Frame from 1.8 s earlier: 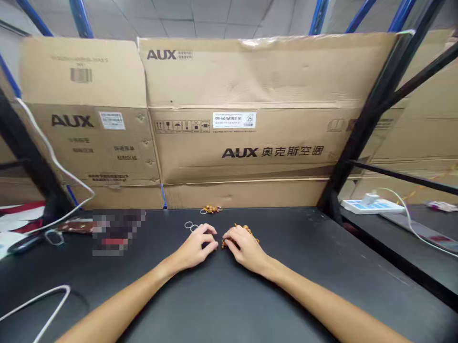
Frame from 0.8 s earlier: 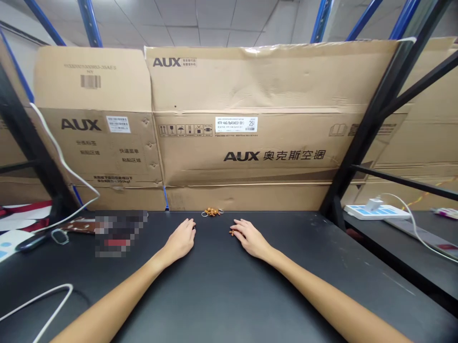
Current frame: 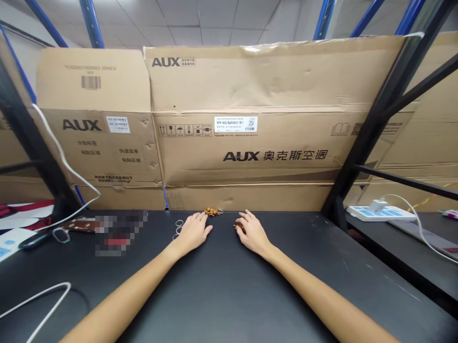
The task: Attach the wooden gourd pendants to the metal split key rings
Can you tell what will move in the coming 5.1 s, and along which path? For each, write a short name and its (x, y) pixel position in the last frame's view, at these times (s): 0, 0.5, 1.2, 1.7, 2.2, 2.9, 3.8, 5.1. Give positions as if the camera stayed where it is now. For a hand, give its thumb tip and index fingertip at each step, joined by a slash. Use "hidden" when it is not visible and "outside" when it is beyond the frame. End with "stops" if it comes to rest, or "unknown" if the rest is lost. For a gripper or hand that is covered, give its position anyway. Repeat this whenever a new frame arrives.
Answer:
metal split key ring: (206, 219) (210, 227) (218, 243) (218, 243) (218, 244) (218, 242) hidden (190, 227)
metal split key ring: (220, 212) (220, 212) (220, 212) (220, 212) (220, 212) (220, 212) (220, 212) (219, 225)
wooden gourd pendant: (210, 212) (218, 237) (219, 238) (218, 242) (220, 239) (221, 238) (223, 234) hidden
left hand: (211, 225)/(209, 218) (214, 246)/(220, 240) (217, 245)/(219, 249) (218, 246)/(217, 251) (216, 245)/(219, 251) (216, 245)/(218, 250) (212, 241)/(213, 245) (215, 227)/(218, 224)
right hand: (239, 226)/(236, 224) (224, 243)/(216, 233) (225, 239)/(224, 244) (223, 242)/(223, 247) (223, 241)/(224, 246) (225, 237)/(226, 242) (227, 236)/(225, 239) (231, 231)/(228, 234)

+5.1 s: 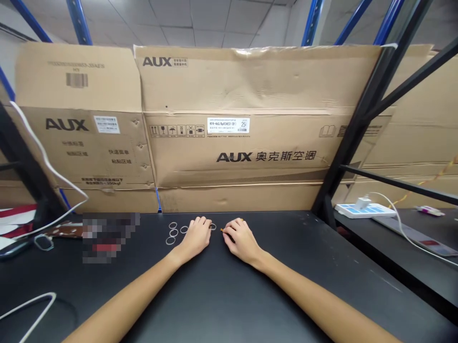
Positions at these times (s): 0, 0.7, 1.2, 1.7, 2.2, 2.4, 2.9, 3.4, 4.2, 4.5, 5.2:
metal split key ring: (213, 227) (217, 243) (216, 242) (217, 235) (218, 239) (215, 241) (216, 239) (214, 241) (216, 241) (215, 242) (217, 238)
wooden gourd pendant: hidden (213, 240) (213, 240) (210, 238) (211, 241) (208, 239) (205, 240) (204, 241) (204, 242) (204, 242) (208, 244)
left hand: (209, 229)/(212, 225) (215, 246)/(215, 243) (214, 241)/(215, 244) (214, 239)/(214, 245) (214, 243)/(215, 246) (211, 240)/(213, 242) (214, 238)/(214, 239) (213, 239)/(215, 241) (213, 240)/(216, 242) (214, 240)/(215, 243) (214, 246)/(217, 227)
right hand: (224, 233)/(222, 235) (221, 240)/(220, 245) (220, 238)/(220, 244) (222, 239)/(220, 244) (219, 238)/(219, 241) (215, 245)/(218, 247) (217, 239)/(216, 245) (213, 244)/(216, 249) (216, 243)/(218, 253) (216, 243)/(221, 254) (218, 241)/(218, 248)

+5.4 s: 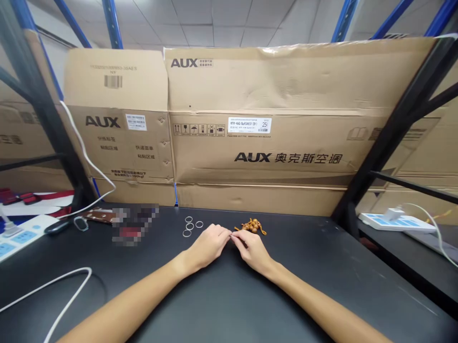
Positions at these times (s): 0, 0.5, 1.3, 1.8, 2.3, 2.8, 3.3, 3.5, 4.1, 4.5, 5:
metal split key ring: (231, 234) hidden hidden hidden hidden hidden hidden hidden hidden (195, 222) (206, 220)
wooden gourd pendant: (224, 241) (225, 245) (244, 232) hidden hidden hidden hidden hidden hidden hidden hidden
bunch of wooden gourd pendants: (254, 225) (254, 225) (247, 233) (252, 229) (256, 226) (256, 226) (256, 226) (256, 226) (256, 226) (250, 226) (253, 225)
left hand: (229, 239)/(232, 240) (203, 227)/(201, 230) (199, 225)/(202, 223) (195, 221)/(199, 220) (222, 247)/(224, 230) stops
right hand: (234, 238)/(228, 241) (224, 248)/(219, 242) (241, 232)/(239, 229) (248, 228)/(247, 225) (227, 251)/(225, 233) (228, 249)/(226, 231) unknown

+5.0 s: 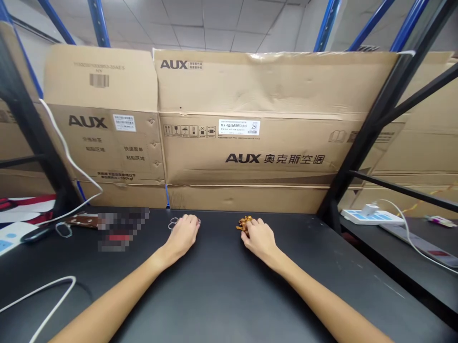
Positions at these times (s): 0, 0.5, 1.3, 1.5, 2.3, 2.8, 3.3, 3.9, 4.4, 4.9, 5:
metal split key ring: (198, 221) (215, 236) (218, 233) (217, 234) (216, 239) (217, 238) (219, 241) (223, 244) (219, 235) stops
left hand: (197, 225)/(198, 227) (215, 230)/(215, 241) (219, 236)/(219, 242) (220, 237)/(218, 240) (218, 241)/(216, 240) (218, 236)/(217, 235) (221, 240)/(219, 236) (226, 244)/(224, 246) (220, 234)/(219, 237) (222, 239)/(223, 244) (223, 240)/(223, 245)
right hand: (245, 230)/(247, 229) (228, 233)/(224, 231) (229, 231)/(228, 227) (228, 235)/(230, 230) (231, 242)/(226, 240) (231, 238)/(227, 238) (228, 237)/(227, 239) (226, 235)/(227, 236) (225, 236)/(223, 238) stops

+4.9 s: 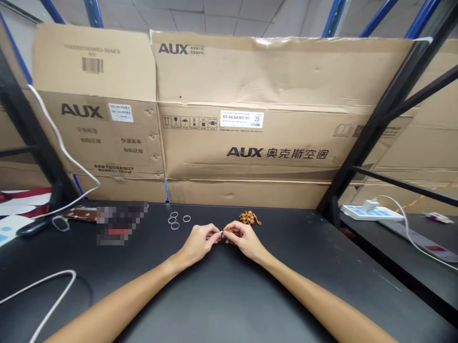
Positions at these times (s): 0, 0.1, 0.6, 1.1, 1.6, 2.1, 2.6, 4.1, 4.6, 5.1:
metal split key ring: (221, 232) (221, 233) (222, 235) (223, 236) (222, 233) (222, 234) (224, 230) (222, 233) (215, 233) (214, 207)
wooden gourd pendant: (228, 237) (227, 237) (228, 239) (228, 238) (229, 240) (230, 236) (230, 231) hidden (224, 233) (219, 206)
left hand: (222, 234)/(223, 239) (223, 235)/(223, 240) (223, 237)/(224, 242) (224, 238)/(226, 240) (223, 234)/(222, 236) (223, 232)/(222, 242) (223, 234)/(224, 242) (224, 238)/(222, 245) (221, 243)/(216, 243) (219, 243)/(219, 228)
right hand: (224, 232)/(224, 234) (224, 233)/(224, 234) (224, 236)/(226, 236) (223, 235)/(226, 235) (225, 232)/(225, 235) (223, 235)/(223, 241) (228, 231)/(227, 235) (227, 233)/(226, 238) (227, 235)/(233, 244) (223, 240)/(220, 227)

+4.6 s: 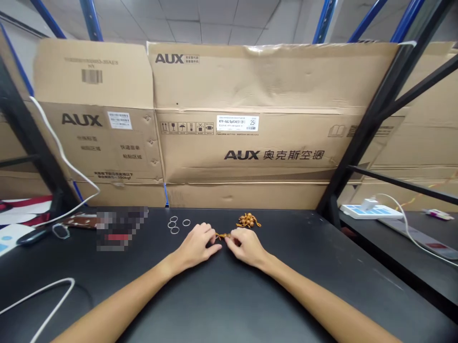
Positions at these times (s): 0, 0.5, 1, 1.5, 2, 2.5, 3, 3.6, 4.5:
metal split key ring: (186, 222) (186, 222) (186, 222) (186, 222) (211, 225) (213, 232) (212, 233) (216, 234) (219, 233)
metal split key ring: (214, 236) (213, 210) stops
wooden gourd pendant: hidden hidden hidden hidden (232, 231) (225, 234) (222, 243) (219, 241) (228, 241)
wooden gourd pendant: (223, 236) (218, 209) stops
left hand: (221, 246)/(215, 246) (219, 246)/(219, 231) (219, 246)/(219, 232) (217, 239)/(201, 224) (217, 242)/(217, 229) (213, 235)/(214, 238) (211, 233)/(212, 238) (215, 234)/(218, 241) (217, 229)/(219, 234)
right hand: (226, 238)/(232, 246) (223, 243)/(220, 230) (223, 243)/(220, 230) (231, 233)/(226, 224) (238, 229)/(231, 224) (230, 235)/(225, 230) (230, 238)/(220, 232) (225, 239)/(224, 240) (227, 231)/(230, 233)

